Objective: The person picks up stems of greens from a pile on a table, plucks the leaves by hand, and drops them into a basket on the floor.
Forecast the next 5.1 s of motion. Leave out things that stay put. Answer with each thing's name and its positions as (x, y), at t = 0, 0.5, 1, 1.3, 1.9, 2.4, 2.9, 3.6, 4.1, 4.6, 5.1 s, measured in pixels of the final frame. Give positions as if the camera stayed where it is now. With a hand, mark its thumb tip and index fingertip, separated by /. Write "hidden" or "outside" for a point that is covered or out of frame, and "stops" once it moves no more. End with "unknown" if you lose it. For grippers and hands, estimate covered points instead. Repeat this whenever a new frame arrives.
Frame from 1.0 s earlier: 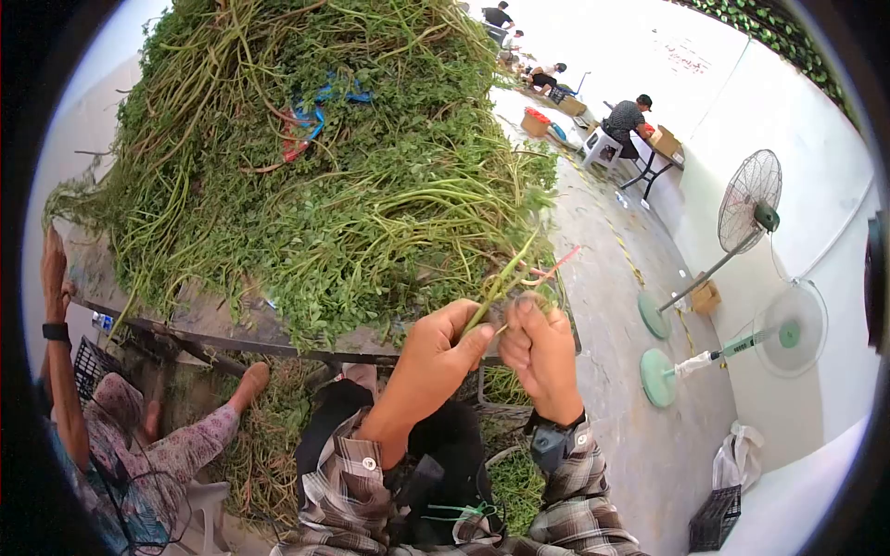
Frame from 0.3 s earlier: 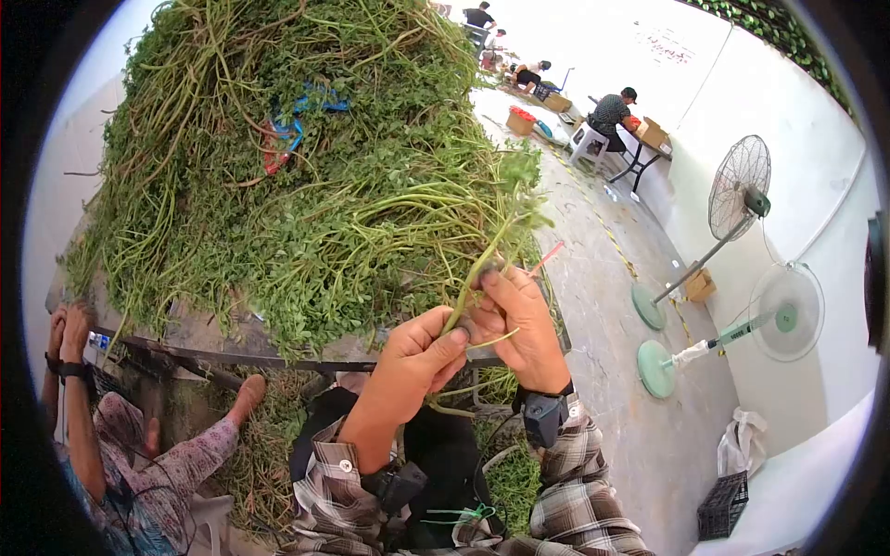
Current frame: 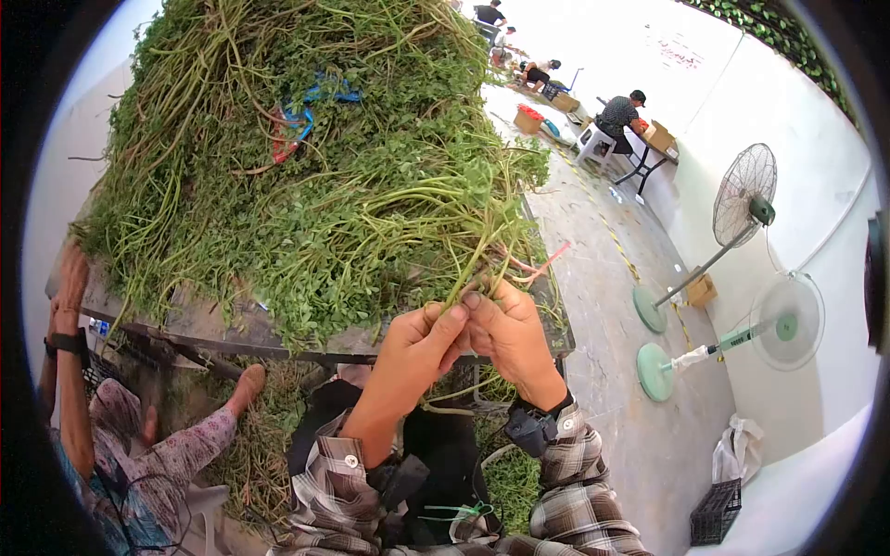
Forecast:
long branched green stem: (448, 309) (458, 325) (469, 319) (477, 326) (438, 372) (425, 344) (449, 352) (470, 340) (374, 311) (449, 317) (469, 332)
small leafy sprig: hidden hidden (529, 234) (552, 242) (676, 320) hidden hidden hidden hidden hidden hidden
thin green side shoot: hidden hidden hidden hidden hidden (501, 337) (526, 337) (554, 331) (549, 390) (575, 408) (527, 447)
left hand: (465, 309)/(469, 337) (476, 324)/(471, 357) (483, 322)/(480, 358) (489, 326)/(484, 364) (445, 298)/(452, 331) (410, 277)/(429, 299) (438, 287)/(456, 313) (489, 317)/(489, 351) (378, 270)/(402, 302) (439, 289)/(473, 293) (450, 293)/(473, 312)
right hand: (474, 292)/(468, 299) (583, 235)/(578, 245) (528, 267)/(492, 249) (531, 266)/(501, 260) (659, 321)/(654, 326) (581, 478)/(586, 474) (524, 386)/(524, 357) (543, 347)/(522, 337) (533, 399)/(514, 408) (568, 410)/(556, 404) (504, 419)/(497, 416)

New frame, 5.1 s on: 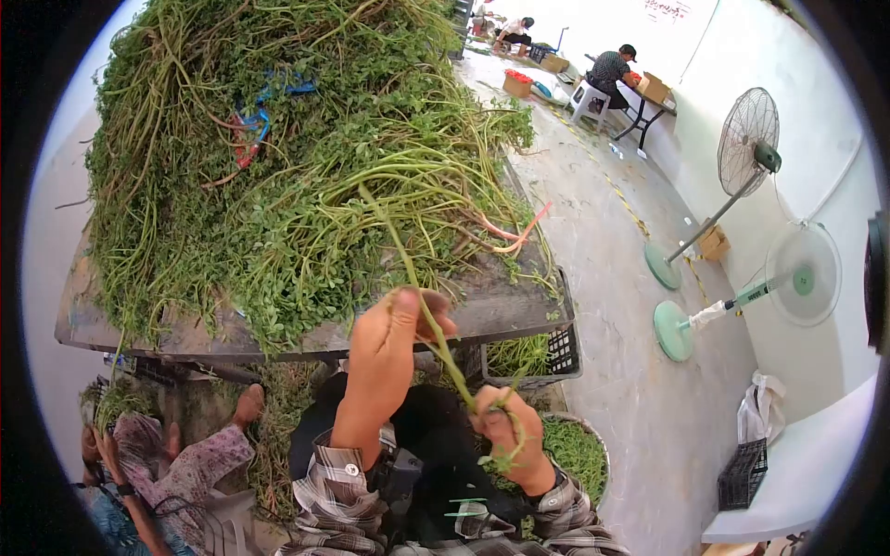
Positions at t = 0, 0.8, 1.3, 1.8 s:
left hand: (394, 280)/(432, 296) (481, 353)/(480, 328) (466, 333)/(468, 314) (448, 327)/(449, 314)
right hand: (484, 412)/(477, 408) (607, 328)/(604, 326) (556, 185)/(550, 179) (501, 132)/(496, 135)

